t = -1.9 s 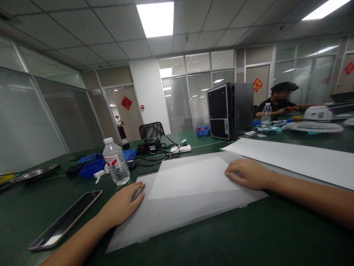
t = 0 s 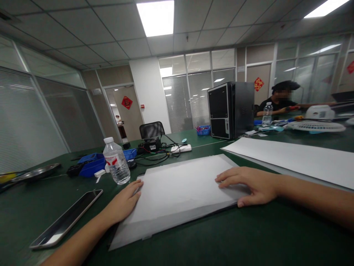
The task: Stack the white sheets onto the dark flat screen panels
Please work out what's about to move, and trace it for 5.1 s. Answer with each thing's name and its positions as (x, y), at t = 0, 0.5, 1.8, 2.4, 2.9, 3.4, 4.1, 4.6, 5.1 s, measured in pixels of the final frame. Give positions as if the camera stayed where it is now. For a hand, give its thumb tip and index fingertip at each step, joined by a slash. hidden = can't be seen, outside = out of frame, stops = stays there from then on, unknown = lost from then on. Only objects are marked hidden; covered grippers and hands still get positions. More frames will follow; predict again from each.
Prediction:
right hand: (241, 206)/(220, 187) (242, 206)/(220, 187) (239, 204)/(220, 189) (230, 181)/(221, 171) (228, 175)/(223, 165) stops

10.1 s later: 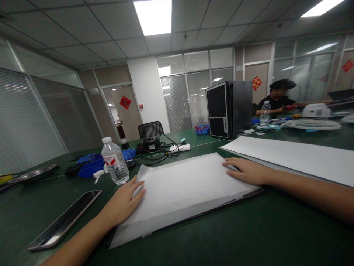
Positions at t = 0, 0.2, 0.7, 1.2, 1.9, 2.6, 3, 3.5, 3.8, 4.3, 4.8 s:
right hand: (226, 173)/(223, 165) (226, 173)/(223, 165) (226, 173)/(223, 165) (227, 173)/(223, 165) (227, 173)/(223, 165) (227, 173)/(223, 165) (227, 174)/(222, 165) (237, 195)/(218, 179) (241, 207)/(217, 183) (235, 197)/(217, 182) (232, 187)/(219, 177)

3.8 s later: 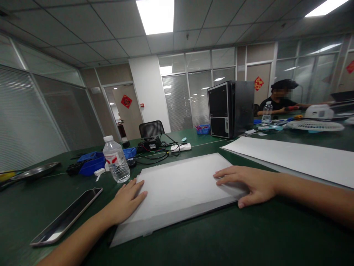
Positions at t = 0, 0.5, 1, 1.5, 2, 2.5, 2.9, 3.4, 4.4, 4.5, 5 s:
right hand: (243, 207)/(218, 183) (236, 198)/(218, 181) (233, 187)/(220, 177) (231, 184)/(220, 175) unknown

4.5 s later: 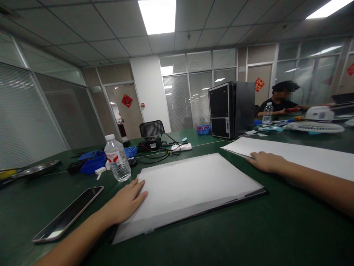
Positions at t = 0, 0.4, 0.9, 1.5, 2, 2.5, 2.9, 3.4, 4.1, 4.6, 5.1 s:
opaque bright white sheet: (292, 154) (289, 156) (285, 157) (274, 155) (230, 163) (224, 165) (205, 172) (205, 173) (195, 183) (194, 186) (193, 188)
right hand: (246, 157)/(252, 158) (248, 158)/(248, 157) (252, 157)/(253, 158) (246, 153)/(244, 151) (235, 178)/(231, 178) (239, 160)/(241, 159) (231, 167)/(231, 166) (237, 162)/(239, 161) (233, 163)/(234, 161) (233, 165)/(232, 163) (233, 165)/(232, 164)

